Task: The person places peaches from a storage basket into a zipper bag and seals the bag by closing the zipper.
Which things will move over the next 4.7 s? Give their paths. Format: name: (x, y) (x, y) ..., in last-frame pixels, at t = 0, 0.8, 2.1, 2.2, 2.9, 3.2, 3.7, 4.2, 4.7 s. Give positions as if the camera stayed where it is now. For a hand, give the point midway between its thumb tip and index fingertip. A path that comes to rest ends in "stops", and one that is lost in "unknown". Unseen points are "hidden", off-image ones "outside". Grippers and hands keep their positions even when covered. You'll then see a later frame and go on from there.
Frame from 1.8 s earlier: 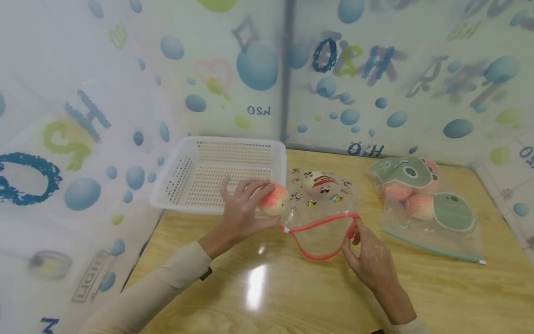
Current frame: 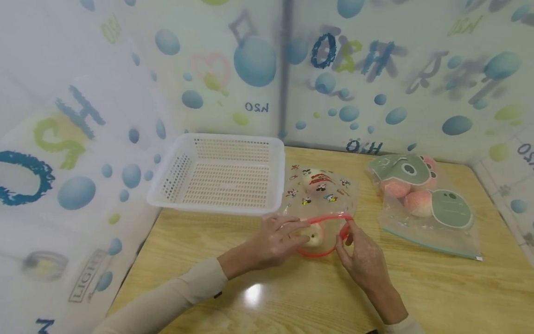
pink and yellow peach: (311, 235) (331, 199) (337, 201) (340, 199) (353, 199) (353, 199) (355, 199) (350, 199) (346, 198)
clear cartoon-print bag with red zipper: (320, 204) (322, 205) (333, 203) (337, 202) (350, 201) (352, 201) (355, 205) (353, 207) (350, 209)
left hand: (300, 242) (278, 226) (280, 198) (279, 195) (293, 197) (298, 203) (303, 213) (299, 217) (296, 223)
right hand: (337, 232) (344, 231) (377, 218) (384, 215) (411, 206) (417, 203) (323, 222) (300, 217) (302, 221)

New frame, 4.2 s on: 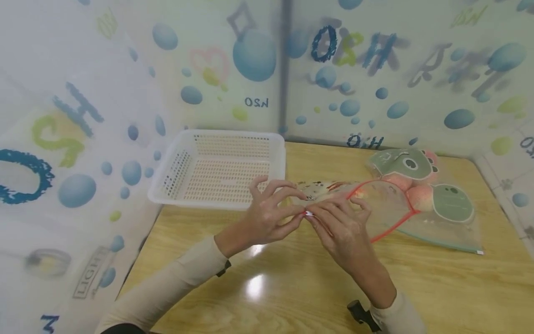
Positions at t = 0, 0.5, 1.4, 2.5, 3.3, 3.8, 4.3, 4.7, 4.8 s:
right hand: (301, 214) (303, 218) (300, 215) (310, 217) (314, 217) (314, 218) (318, 220) (320, 219) (322, 218)

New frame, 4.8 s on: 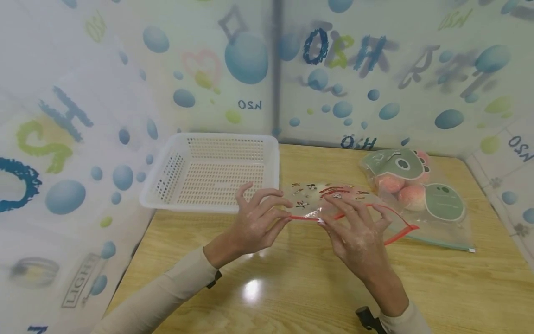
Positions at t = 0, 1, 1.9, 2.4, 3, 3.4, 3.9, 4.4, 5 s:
left hand: (285, 218) (282, 217) (279, 212) (279, 212) (278, 213) (277, 212) stops
right hand: (315, 219) (319, 221) (324, 219) (327, 220) (330, 222) (332, 221) (332, 221) (335, 221) (339, 222)

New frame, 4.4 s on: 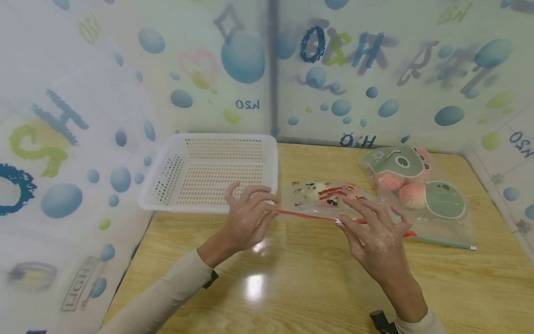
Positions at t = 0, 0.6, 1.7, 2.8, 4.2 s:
right hand: (333, 221) (337, 222) (344, 225) (352, 231) (359, 229)

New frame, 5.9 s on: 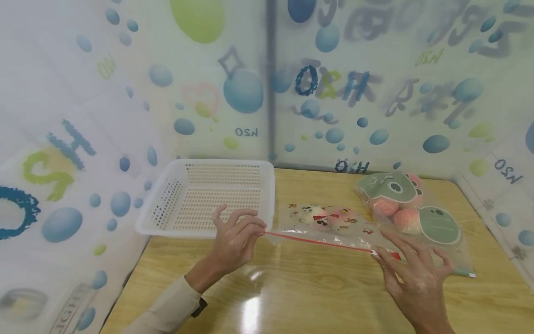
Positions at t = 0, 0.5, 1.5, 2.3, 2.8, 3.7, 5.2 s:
clear cartoon-print bag with red zipper: (327, 229) (327, 228) (327, 229) (326, 232) (323, 248) (319, 259) (321, 241)
left hand: (258, 231) (257, 230) (256, 228) (257, 239) (258, 277) (299, 303) (308, 285)
right hand: (371, 255) (378, 257) (384, 257) (378, 266) (369, 300) (322, 278) (322, 257)

